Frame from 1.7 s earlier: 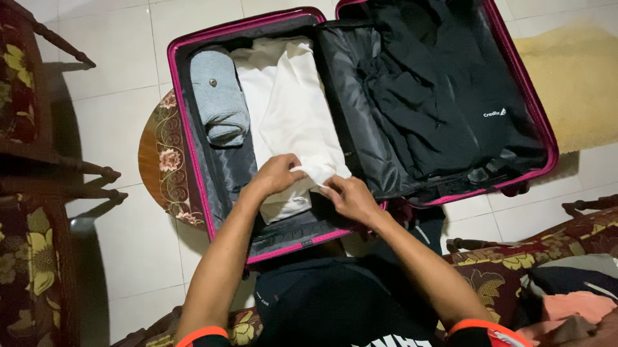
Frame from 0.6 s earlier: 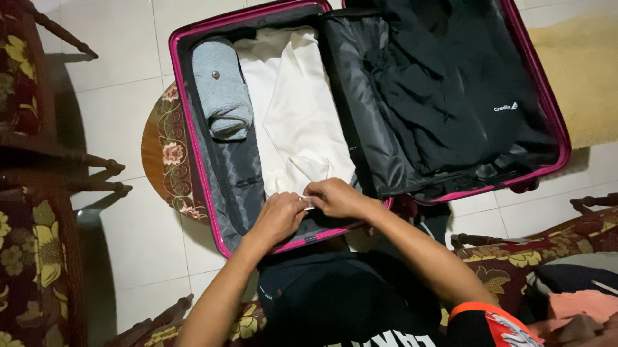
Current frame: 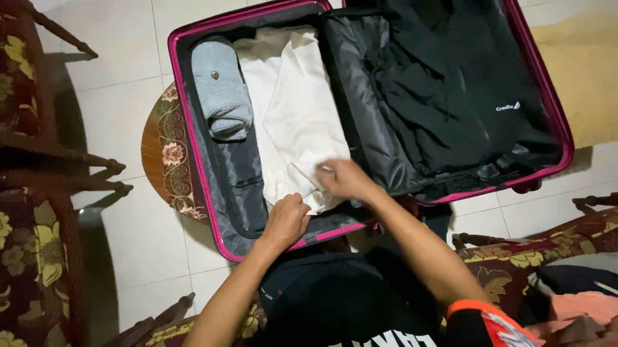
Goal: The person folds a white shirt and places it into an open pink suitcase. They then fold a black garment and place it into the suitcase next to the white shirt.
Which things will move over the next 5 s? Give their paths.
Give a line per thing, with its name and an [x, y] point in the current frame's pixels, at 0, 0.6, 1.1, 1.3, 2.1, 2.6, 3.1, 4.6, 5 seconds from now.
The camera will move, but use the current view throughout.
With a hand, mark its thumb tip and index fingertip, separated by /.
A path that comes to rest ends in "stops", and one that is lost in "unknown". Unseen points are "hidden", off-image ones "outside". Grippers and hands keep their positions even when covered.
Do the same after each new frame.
white shirt: [295, 118] [292, 116] [297, 118] [298, 114] [292, 124] [297, 140] [297, 115] stops
left hand: [308, 217]/[306, 213] [303, 215]/[302, 212] [294, 188]/[284, 177] [296, 196]/[294, 191] [270, 158]/[256, 156] [278, 135]/[264, 138] [279, 106]/[262, 95] [302, 198]/[299, 174] [293, 179]/[287, 172]
right hand: [319, 180]/[319, 167] [328, 225]/[321, 216] [318, 210]/[316, 208] [321, 181]/[311, 168] [308, 179]/[324, 190] [321, 123]/[333, 116] [319, 103]/[319, 93] [333, 197]/[319, 184] [330, 192]/[323, 182]

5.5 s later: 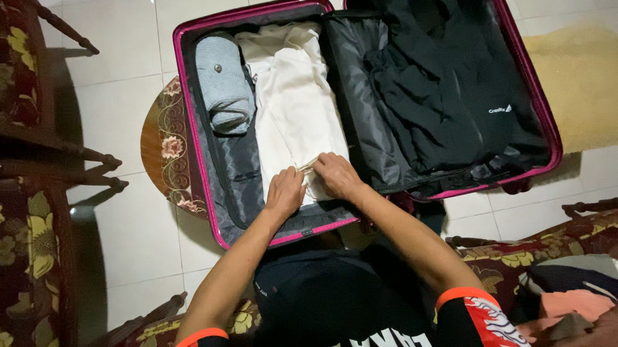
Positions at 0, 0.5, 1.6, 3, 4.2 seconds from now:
left hand: [303, 188]/[299, 180] [296, 178]/[292, 173] [305, 190]/[305, 189] [296, 190]/[293, 193] [301, 198]/[299, 199]
right hand: [322, 178]/[317, 170] [322, 185]/[319, 175] [324, 188]/[326, 186] [308, 202]/[311, 196] [313, 202]/[311, 197]

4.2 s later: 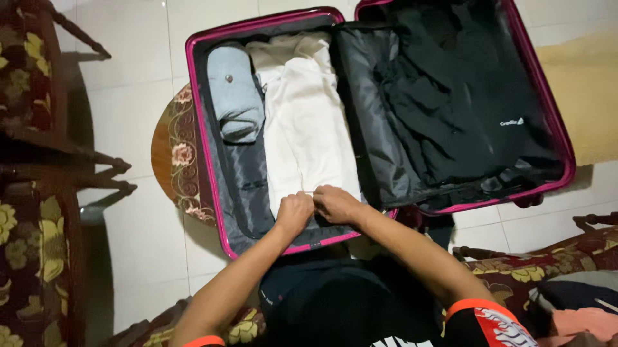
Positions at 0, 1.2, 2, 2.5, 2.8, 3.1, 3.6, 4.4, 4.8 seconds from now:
left hand: [306, 204]/[304, 204] [303, 201]/[301, 197] [302, 224]/[302, 209] [305, 220]/[302, 210] [309, 221]/[304, 208] [312, 221]/[305, 205] [305, 211]/[303, 206] [306, 199]/[304, 194] [302, 198]/[301, 190]
right hand: [318, 209]/[317, 204] [321, 216]/[318, 206] [331, 224]/[312, 197] [323, 213]/[318, 201] [320, 208]/[320, 202] [321, 201]/[319, 196] [331, 214]/[315, 198] [330, 208]/[319, 191] [328, 201]/[317, 177]

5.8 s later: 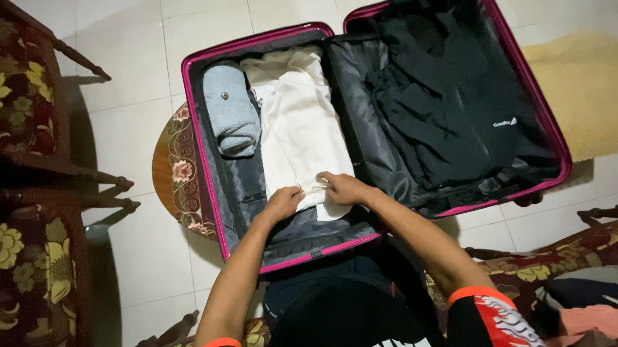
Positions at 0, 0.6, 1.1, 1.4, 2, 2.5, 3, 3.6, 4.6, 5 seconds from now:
left hand: [303, 195]/[302, 195] [304, 195]/[303, 196] [303, 195]/[301, 196] [304, 193]/[301, 195] [307, 193]/[305, 195] [310, 219]/[301, 200] [305, 227]/[307, 216] [306, 216]/[304, 213] [302, 199]/[301, 199] [315, 212]/[309, 200]
right hand: [327, 194]/[317, 176] [345, 211]/[340, 204] [336, 179]/[335, 172] [340, 191]/[324, 177] [324, 193]/[327, 189] [327, 192]/[326, 187] [351, 220]/[325, 193] [343, 209]/[335, 197] [328, 186]/[329, 180] [328, 197]/[327, 194]

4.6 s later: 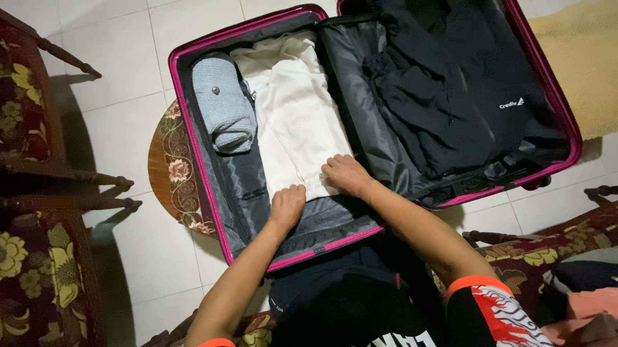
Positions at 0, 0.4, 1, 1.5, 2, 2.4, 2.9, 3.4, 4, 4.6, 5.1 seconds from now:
left hand: [300, 194]/[299, 194] [313, 207]/[307, 196] [303, 201]/[304, 189] [310, 200]/[306, 190] [303, 201]/[305, 194] [308, 202]/[306, 198] [308, 188]/[301, 185] [310, 198]/[306, 192] [302, 210]/[306, 202] [303, 190]/[296, 190] [298, 201]/[296, 199]
right hand: [326, 181]/[327, 174] [326, 192]/[326, 188] [328, 196]/[320, 182] [327, 197]/[324, 187] [329, 196]/[327, 189] [335, 200]/[328, 194] [326, 183]/[322, 176] [330, 192]/[327, 186] [336, 199]/[334, 198] [333, 185]/[331, 183] [334, 192]/[332, 189]

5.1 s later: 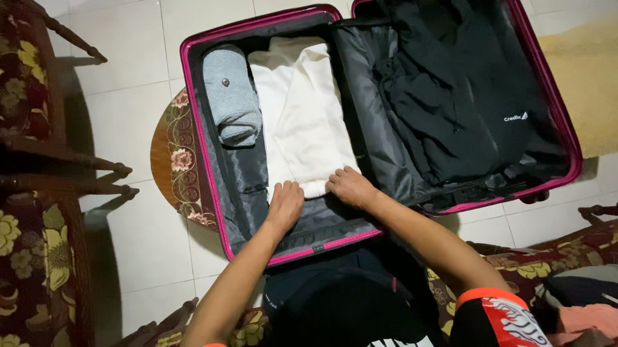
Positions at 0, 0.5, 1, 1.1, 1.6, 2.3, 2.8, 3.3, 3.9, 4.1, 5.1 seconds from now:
white shirt: [302, 120] [302, 128] [302, 129] [304, 131] [303, 136] [307, 137] [305, 143] stops
left hand: [299, 200]/[298, 197] [300, 190]/[297, 188] [300, 205]/[301, 193] [298, 203]/[301, 193] [298, 193]/[301, 188] [300, 206]/[302, 201] [302, 189]/[299, 186] [314, 206]/[306, 187] [317, 200]/[314, 189] [318, 200]/[313, 188] [307, 193]/[311, 184]
right hand: [336, 193]/[333, 190] [338, 191]/[328, 182] [331, 195]/[327, 190] [332, 196]/[328, 191] [336, 192]/[323, 184] [333, 200]/[330, 193] [330, 194]/[326, 186] [329, 202]/[325, 185] [330, 206]/[323, 190] [330, 203]/[323, 191] [335, 192]/[325, 177]

